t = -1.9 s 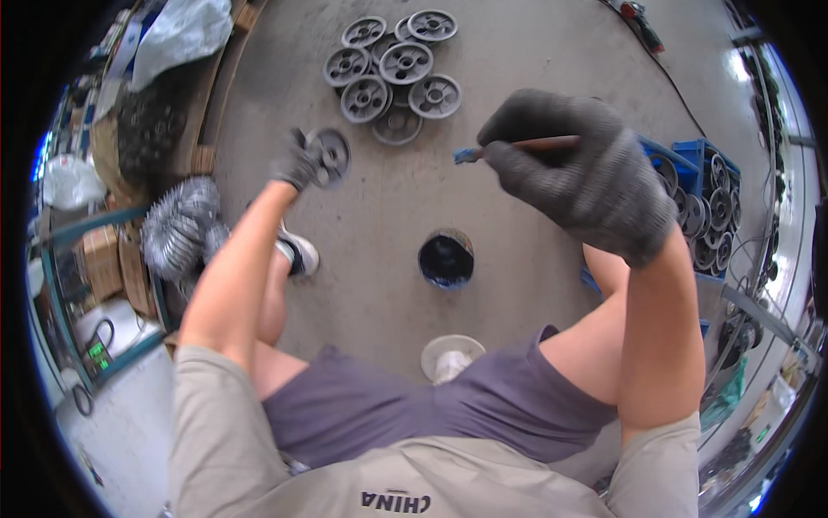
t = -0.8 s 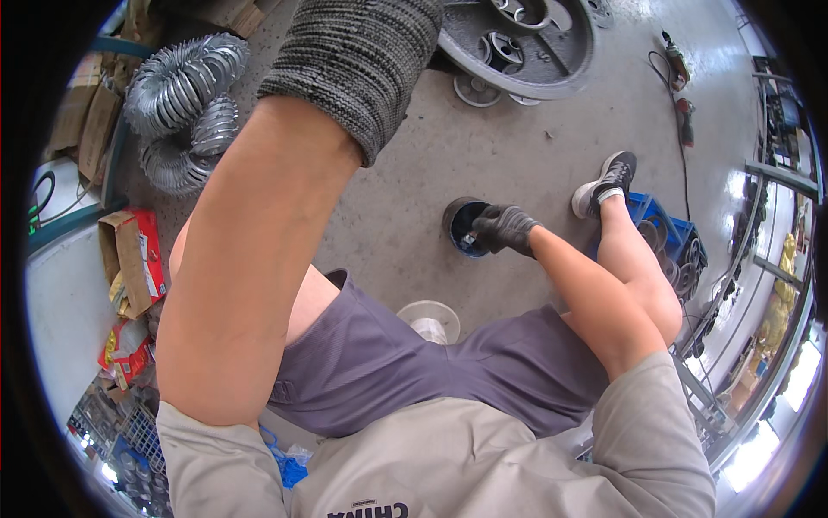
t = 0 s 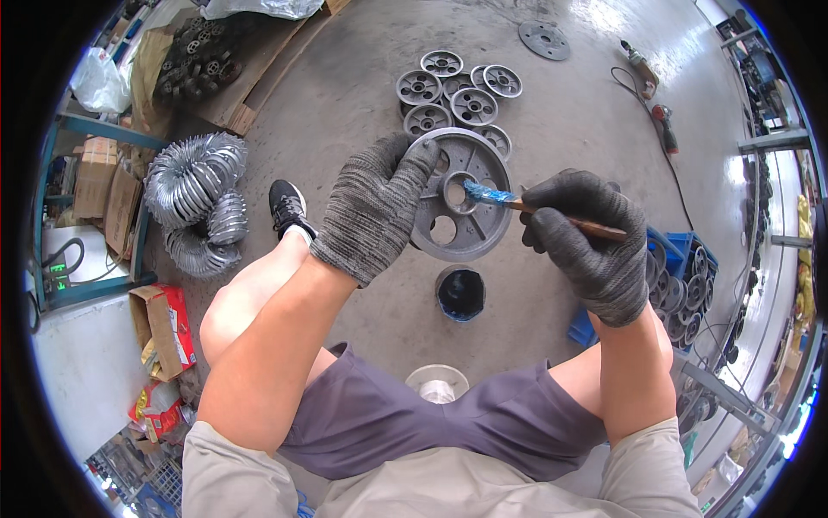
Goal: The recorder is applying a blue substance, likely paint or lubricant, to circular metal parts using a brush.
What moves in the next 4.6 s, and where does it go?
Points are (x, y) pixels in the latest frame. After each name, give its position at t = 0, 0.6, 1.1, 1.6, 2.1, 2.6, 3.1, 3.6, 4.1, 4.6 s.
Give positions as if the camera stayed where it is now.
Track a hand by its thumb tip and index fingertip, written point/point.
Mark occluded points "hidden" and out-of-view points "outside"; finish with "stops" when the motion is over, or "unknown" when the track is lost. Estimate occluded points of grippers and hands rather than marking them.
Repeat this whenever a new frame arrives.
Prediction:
wooden-handled brush with blue bristles: (537, 208) (541, 245) (513, 255) (535, 223) (634, 194) (663, 195) (680, 197) (660, 192) (572, 215) (464, 293)
gray metal wheel: (455, 194) (457, 233) (476, 227) (474, 208) (439, 186) (637, 218) hidden hidden hidden hidden
gray metal wheel: (427, 122) (427, 122) (427, 122) (427, 122) (427, 122) (427, 122) (427, 122) (414, 127) (410, 138) (423, 138)
left hand: (432, 149)/(431, 156) (448, 179)/(447, 187) (474, 192)/(464, 184) (462, 172)/(454, 164) (409, 183)/(410, 147) (626, 211)/(624, 187) (431, 178)/(424, 179) (398, 139)/(392, 141) (397, 118)/(385, 109) (366, 102)/(387, 106)
right hand: (537, 218)/(529, 200) (547, 263)/(531, 245) (513, 267)/(506, 248) (531, 228)/(518, 210) (610, 210)/(613, 212) (729, 137)/(705, 123) (674, 193)/(674, 184) (655, 194)/(656, 182) (566, 221)/(562, 213) (470, 299)/(469, 292)

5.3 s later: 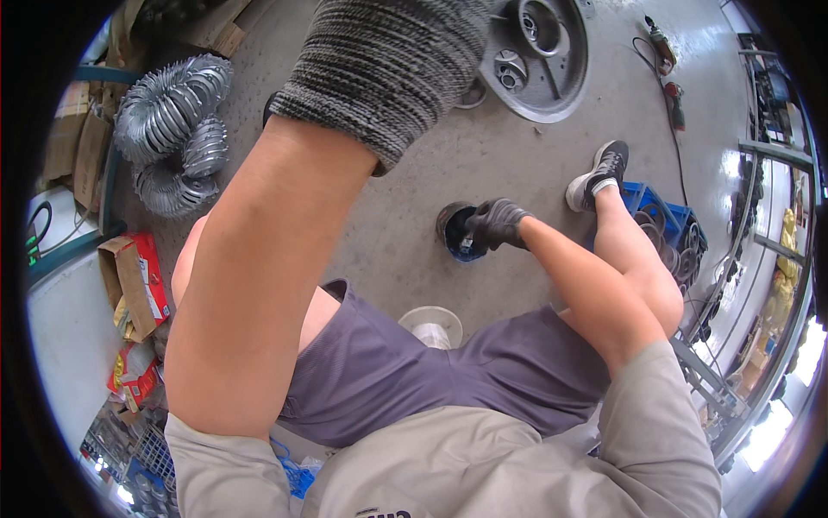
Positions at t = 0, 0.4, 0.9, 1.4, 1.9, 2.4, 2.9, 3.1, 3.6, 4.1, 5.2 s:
wooden-handled brush with blue bristles: (470, 240) (604, 155) (633, 140) (642, 177) (621, 170) (662, 157) (710, 164) (719, 128) (747, 123) (717, 184) (588, 187)
gray metal wheel: (533, 41) (484, 37) (575, 102) (561, 133) (588, 126) (600, 120) (565, 119) (618, 172) (669, 243) hidden hidden
gray metal wheel: (483, 61) (483, 61) (483, 61) (483, 61) (483, 61) (483, 61) (483, 61) (483, 61) (483, 61) (483, 61) (502, 74)
left hand: outside outside (529, 42)/(514, 53) (531, 69)/(515, 72) (567, 99)/(552, 83) (576, 76)/(556, 69) (540, 72)/(525, 74) (512, 44)/(512, 44) (667, 187)/(653, 178) (381, 85)/(377, 75) (494, 56)/(479, 41)
right hand: (473, 226)/(477, 233) (620, 144)/(604, 149) (631, 155)/(626, 129) (643, 196)/(643, 179) (614, 188)/(612, 152) (667, 158)/(651, 140) (702, 172)/(698, 155) (723, 135)/(710, 128) (752, 123)/(745, 116) (717, 192)/(721, 183) (589, 195)/(581, 181)

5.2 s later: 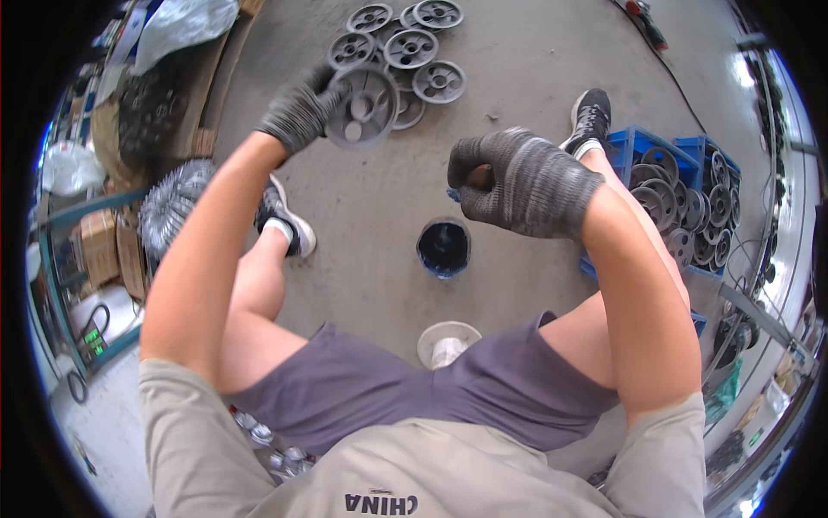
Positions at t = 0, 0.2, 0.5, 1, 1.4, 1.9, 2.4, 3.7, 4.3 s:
wooden-handled brush with blue bristles: (474, 181) (446, 225) (451, 247) (456, 252) (409, 197) (355, 136) (377, 184) hidden (650, 32)
gray metal wheel: (360, 106) (281, 125) (258, 160) (216, 173) (205, 168) (264, 167) (297, 201) (629, 121) hidden
left hand: (351, 90)/(343, 80) (246, 94)/(252, 82) (217, 99)/(246, 97) (210, 137)/(198, 110) (201, 124)/(210, 122) (257, 125)/(277, 126) (293, 144)/(315, 153) (561, 55)/(574, 46) (406, 143)/(402, 141)
right hand: (475, 192)/(465, 178) (450, 238)/(447, 228) (461, 248)/(459, 243) (456, 257)/(462, 258) (408, 181)/(411, 186) (358, 136)/(352, 113) (393, 204)/(366, 184) outside (637, 31)/(633, 30)

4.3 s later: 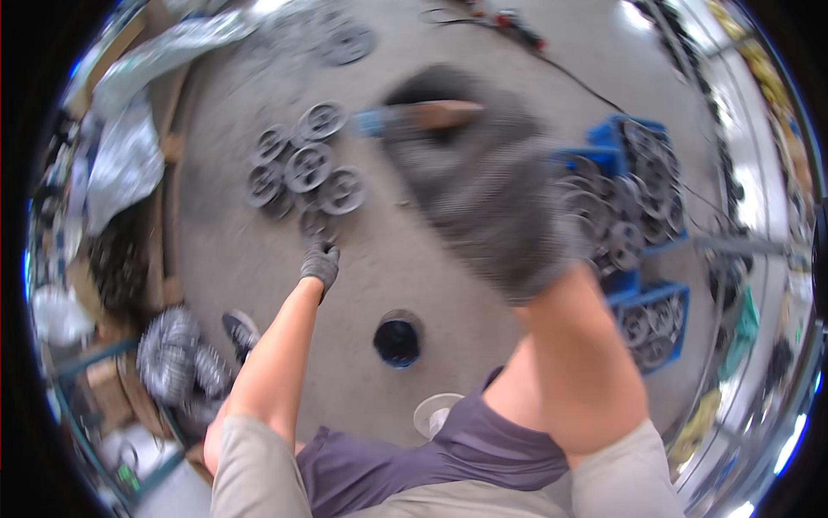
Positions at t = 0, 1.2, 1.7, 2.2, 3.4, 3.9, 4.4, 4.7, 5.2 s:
wooden-handled brush with blue bristles: (417, 118) (356, 302) hidden hidden (217, 319) (241, 371) (261, 354) (267, 337) (224, 253)
gray metal wheel: (318, 225) (190, 321) (243, 220) (251, 208) (180, 333) (212, 352) (257, 323) (257, 318) (255, 275)
left hand: (336, 251)/(334, 249) (174, 277)/(173, 256) (166, 304)/(179, 278) (197, 280)/(197, 270) (157, 321)/(173, 313) (173, 325)/(194, 311) (226, 318)/(229, 304) (240, 330)/(233, 313) (236, 271)/(255, 254)
right hand: (398, 132)/(398, 131) (358, 312)/(355, 305) (414, 338)/(414, 331) (397, 327)/(399, 323) (214, 325)/(209, 305) (251, 375)/(227, 368) (275, 358)/(251, 358) (257, 327)/(264, 327) (211, 259)/(217, 234)

